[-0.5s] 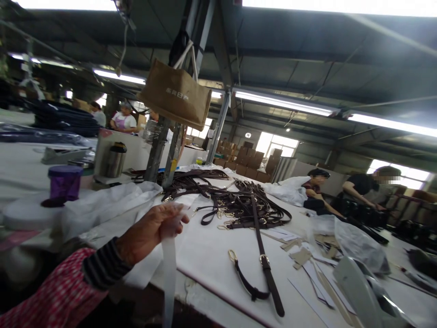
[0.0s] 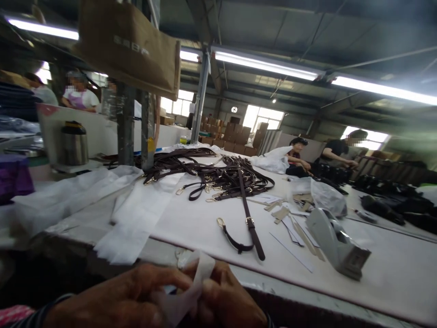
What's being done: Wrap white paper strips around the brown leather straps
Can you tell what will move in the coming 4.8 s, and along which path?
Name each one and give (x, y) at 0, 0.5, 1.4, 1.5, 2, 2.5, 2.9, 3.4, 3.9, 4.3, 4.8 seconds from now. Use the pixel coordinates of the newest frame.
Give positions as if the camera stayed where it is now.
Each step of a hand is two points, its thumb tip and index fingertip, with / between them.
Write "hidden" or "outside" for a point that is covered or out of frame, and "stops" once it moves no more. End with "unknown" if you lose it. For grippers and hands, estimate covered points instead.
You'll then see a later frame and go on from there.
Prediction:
brown leather strap with gold clasps: (247, 210) (247, 210) (247, 210) (247, 210) (247, 210) (247, 213) (247, 202) (259, 193) (267, 168) (265, 169) (265, 171)
white paper strip sleeve: (188, 292) (210, 275) (240, 228) (239, 228) (222, 234) (234, 235) (231, 250) (227, 279) (223, 277) stops
left hand: (163, 311)/(185, 274) (187, 279)/(195, 276) (241, 228)/(244, 212) (239, 228)/(243, 212) (233, 219)/(228, 224) (236, 238)/(234, 240) (241, 252)/(240, 261) (237, 253)/(231, 264) (232, 254)/(228, 264) (232, 259)/(228, 269) (233, 259)/(229, 268)
right hand: (200, 285)/(186, 278) (218, 257)/(214, 241) (245, 215)/(243, 214) (242, 212)/(240, 215) (229, 210)/(234, 221) (250, 232)/(258, 236) (255, 217)/(257, 219) (264, 197)/(262, 193) (268, 163)/(269, 161) (264, 164)/(263, 161) (264, 167)/(264, 164)

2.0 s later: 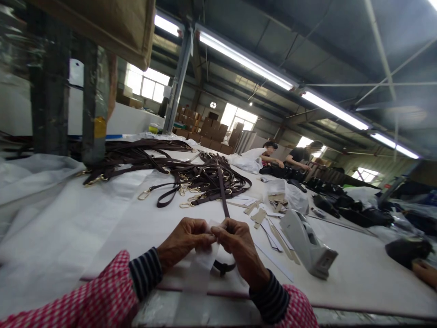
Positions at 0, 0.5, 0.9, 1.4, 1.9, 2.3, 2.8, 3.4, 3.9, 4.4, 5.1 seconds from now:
brown leather strap with gold clasps: (226, 210) (228, 220) (230, 208) (245, 200) (257, 172) (255, 173) (255, 175) (257, 181) (264, 184) (251, 188) (237, 197)
white paper strip sleeve: (203, 260) (218, 258) (216, 285) outside outside outside outside outside outside outside outside
left hand: (218, 238)/(210, 243) (221, 262)/(217, 264) (227, 281)/(226, 293) (228, 297)/(218, 311) (221, 298)/(213, 309) (219, 304)/(213, 315) (221, 304)/(213, 314) (218, 269)/(218, 280) (229, 285)/(228, 305) (220, 279)/(222, 315) (218, 267)/(222, 290)
right hand: (214, 225)/(219, 239) (233, 246)/(242, 250) (244, 232)/(244, 232) (260, 210)/(255, 205) (272, 170)/(272, 168) (271, 172)/(268, 168) (271, 176)/(268, 172) (278, 180)/(275, 175) (291, 184)/(289, 181) (272, 197)/(268, 187) (254, 225)/(250, 215)

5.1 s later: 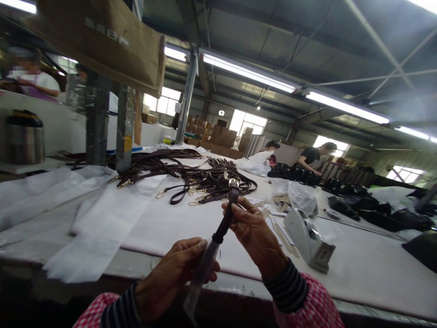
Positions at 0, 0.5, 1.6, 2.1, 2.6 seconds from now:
brown leather strap with gold clasps: (233, 193) (227, 196) (204, 203) (212, 182) (218, 205)
white paper strip sleeve: (200, 278) (189, 279) hidden hidden (191, 247)
left hand: (210, 239)/(215, 257) (213, 267)/(209, 250) (188, 222)/(188, 214) (193, 199)/(201, 196) (203, 249)/(200, 264)
right hand: (233, 206)/(234, 202) (223, 206)/(227, 205) unknown

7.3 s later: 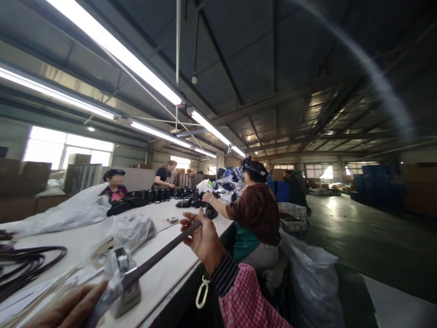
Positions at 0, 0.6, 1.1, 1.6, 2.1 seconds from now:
brown leather strap with gold clasps: (163, 252) (138, 229) (125, 247) (104, 208) (95, 238)
white paper strip sleeve: hidden hidden outside outside (66, 323)
right hand: (202, 203)/(184, 212) (155, 193)/(136, 211) (162, 182)/(147, 199) (119, 164)/(95, 186) (101, 193)/(74, 214)

